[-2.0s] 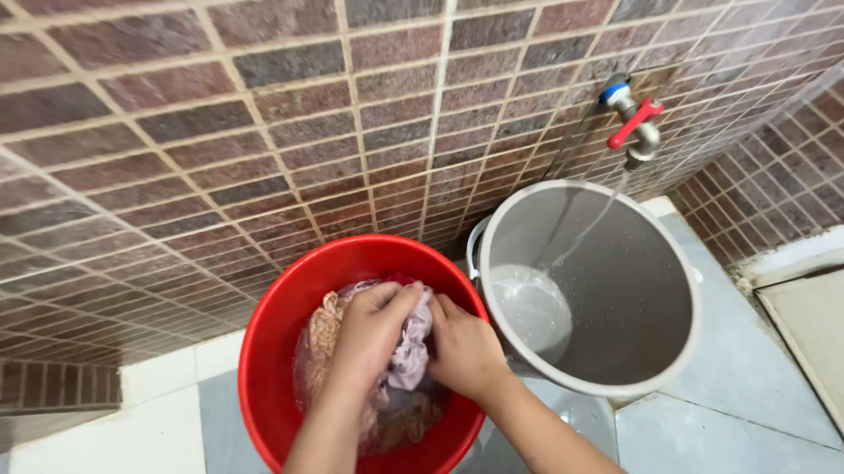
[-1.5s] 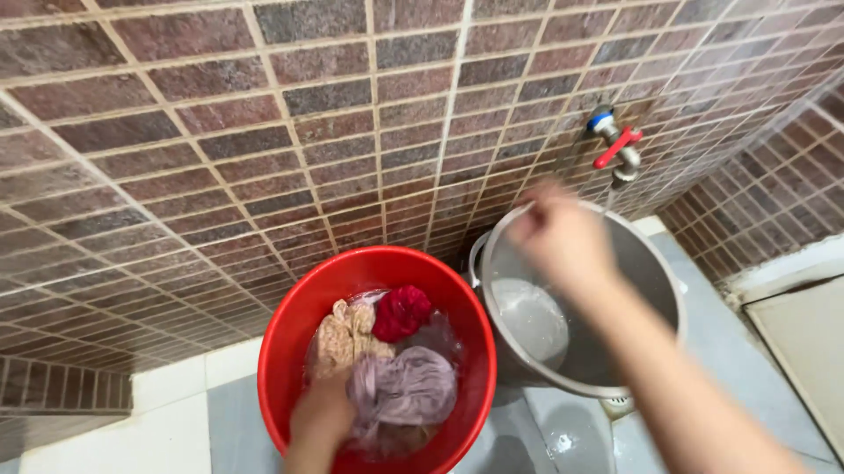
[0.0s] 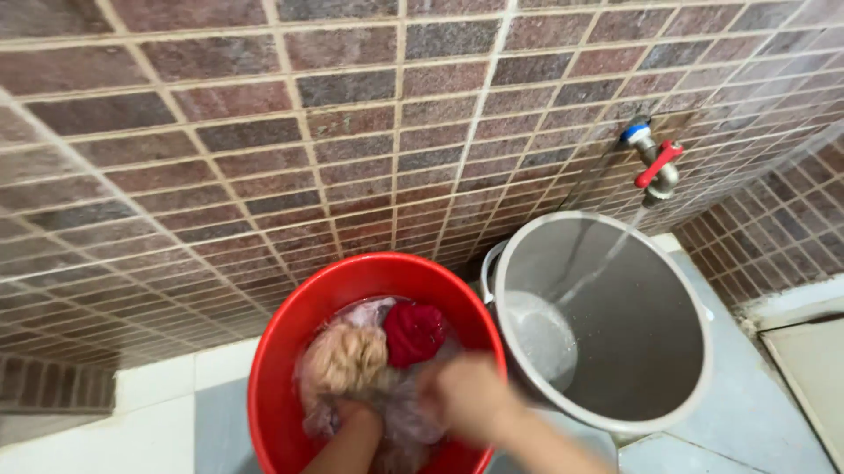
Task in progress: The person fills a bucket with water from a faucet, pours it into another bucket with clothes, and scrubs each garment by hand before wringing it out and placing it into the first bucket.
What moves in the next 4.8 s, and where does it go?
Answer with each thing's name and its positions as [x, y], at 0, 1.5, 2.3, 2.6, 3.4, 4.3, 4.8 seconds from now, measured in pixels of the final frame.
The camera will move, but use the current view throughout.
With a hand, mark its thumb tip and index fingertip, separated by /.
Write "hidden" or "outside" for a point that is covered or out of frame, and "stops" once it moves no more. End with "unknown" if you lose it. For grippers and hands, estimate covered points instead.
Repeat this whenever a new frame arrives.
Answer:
lavender patterned garment: [402, 411] [390, 354] [387, 353] [393, 351] [402, 383] [398, 400] [397, 367]
left hand: [383, 445]/[370, 398] [375, 330]/[398, 338] [373, 365]/[367, 389] [399, 380]/[391, 393] [389, 363]/[398, 358] [387, 374]/[378, 373] [383, 360]/[407, 357]
right hand: [436, 407]/[432, 396] [380, 347]/[390, 340] [431, 354]/[443, 335] [414, 410]/[430, 378] [393, 329]/[397, 348] [393, 376]/[411, 354] [384, 366]/[400, 372]

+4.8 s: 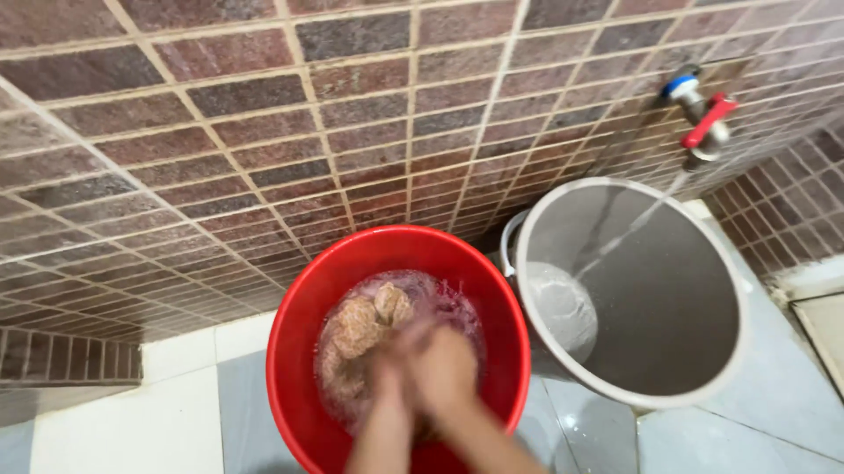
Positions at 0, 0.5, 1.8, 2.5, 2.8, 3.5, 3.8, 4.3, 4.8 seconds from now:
lavender patterned garment: [415, 345] [408, 391] [420, 315] [450, 368] [439, 371] [428, 362] [447, 357] [621, 322] [621, 322]
light blue garment: hidden hidden [434, 414] hidden hidden hidden hidden [452, 370] [449, 362]
left hand: [401, 337]/[426, 334] [376, 362]/[373, 351] [395, 322]/[390, 280] [410, 307]/[418, 295] [445, 313]/[434, 282] [423, 301]/[430, 294] [449, 291]/[455, 285] [431, 390]/[424, 391] [439, 327]/[453, 327]
right hand: [402, 346]/[419, 351] [410, 334]/[423, 327] [434, 316]/[457, 305] [458, 299]/[417, 314] [459, 318]/[393, 348] [400, 423]/[426, 398] [440, 411]/[470, 388] [591, 304]/[616, 242] [481, 397]/[454, 339]

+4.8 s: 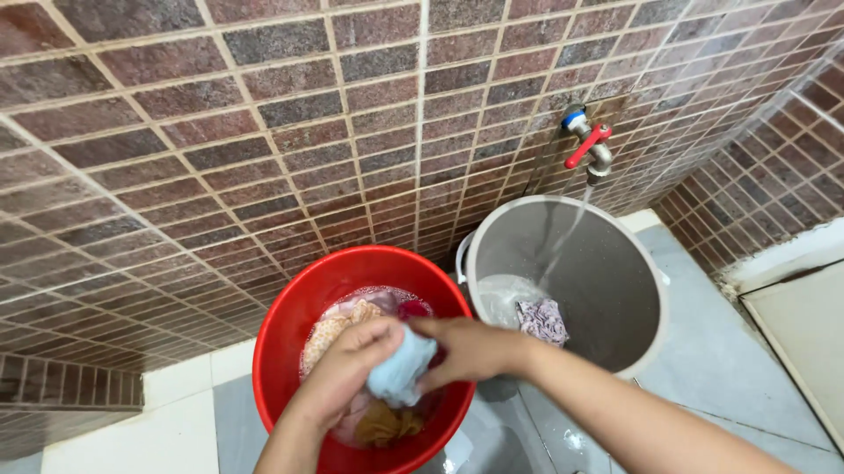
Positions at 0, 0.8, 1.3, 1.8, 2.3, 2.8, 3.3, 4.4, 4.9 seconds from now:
light blue garment: [402, 365] [410, 366] [413, 340] [390, 339] [403, 362] [406, 337] [384, 326] [401, 366] [395, 358]
left hand: [389, 334]/[403, 334] [391, 411]/[380, 400] [390, 298]/[395, 297] [373, 324]/[390, 330] [394, 360]/[383, 338] [410, 385]/[403, 374] [367, 320]/[375, 311] [400, 356]/[396, 342] [366, 310]/[379, 304]
right hand: [425, 388]/[406, 345] [425, 352]/[424, 331] [429, 313]/[399, 327] [387, 339]/[395, 349] [399, 324]/[417, 307] [405, 348]/[416, 352] [380, 328]/[387, 318] [415, 333]/[415, 365] [395, 289]/[368, 326]

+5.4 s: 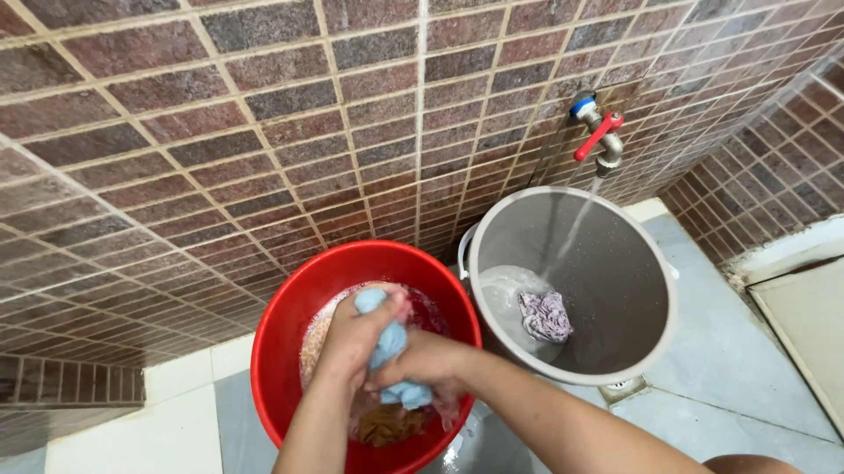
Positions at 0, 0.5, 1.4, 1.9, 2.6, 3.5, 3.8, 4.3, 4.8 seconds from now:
light blue garment: [390, 349] [399, 321] [546, 320] stops
mustard yellow garment: [390, 424] [390, 424] [411, 348] [410, 361] [377, 351] [391, 337] [421, 352] [390, 343] [413, 361]
left hand: [398, 297]/[400, 299] [384, 269]/[396, 283] [393, 308]/[402, 312] [378, 352]/[389, 349] [362, 347]/[337, 341] [367, 317]/[372, 316] [404, 347]/[420, 347] [377, 334]/[395, 337] [412, 393]/[411, 391]
right hand: [371, 386]/[362, 372] [404, 355]/[420, 340] [412, 298]/[402, 331] [397, 322]/[394, 317] [390, 342]/[421, 299] [392, 321]/[409, 306] [405, 318]/[406, 326] [387, 336]/[401, 343] [413, 327]/[419, 352]

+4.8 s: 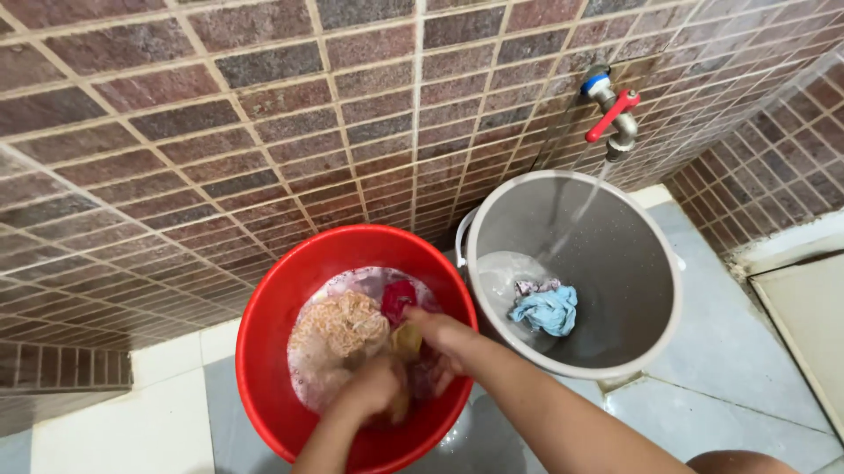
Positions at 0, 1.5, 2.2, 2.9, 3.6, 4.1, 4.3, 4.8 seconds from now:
mustard yellow garment: [405, 345] [381, 327] [525, 262] stops
dark gray garment: hidden hidden [408, 369] [379, 319] [400, 369] [385, 365] [408, 366] [423, 356]
left hand: [404, 376]/[403, 374] [346, 271]/[371, 288] [418, 391]/[411, 389] [347, 281]/[350, 290] [378, 332]/[390, 328] [401, 405]/[403, 398] [405, 352]/[407, 354] [399, 324]/[414, 323]
right hand: [406, 310]/[412, 335] [389, 351]/[409, 341] [417, 274]/[441, 249] [394, 294]/[375, 309] [384, 307]/[388, 317] [398, 332]/[411, 326] [392, 308]/[399, 318] [390, 288]/[399, 295]

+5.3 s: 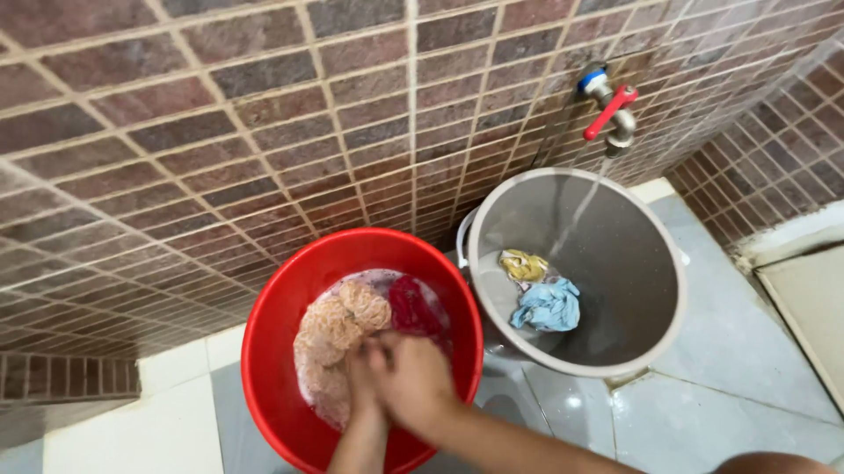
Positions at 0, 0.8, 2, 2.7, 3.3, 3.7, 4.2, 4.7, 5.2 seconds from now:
dark gray garment: [386, 353] [398, 344] [394, 304] [502, 303] stops
pale pink garment: [380, 405] [380, 405] [380, 405] [367, 368] [384, 359] [392, 379] [393, 348] [394, 392] [391, 368]
left hand: [383, 343]/[386, 334] [389, 330]/[371, 316] [349, 287]/[365, 294] [369, 317]/[382, 333] [329, 366]/[352, 370] [374, 352]/[388, 336] [357, 372]/[372, 356] [402, 375]/[408, 369] [386, 340]/[398, 330]
right hand: [384, 352]/[391, 352] [401, 297]/[386, 313] [402, 347]/[425, 316] [398, 307]/[410, 323] [308, 405]/[318, 393] [358, 336]/[361, 334] [404, 329]/[407, 283] [396, 328]/[406, 338] [361, 342]/[368, 324]

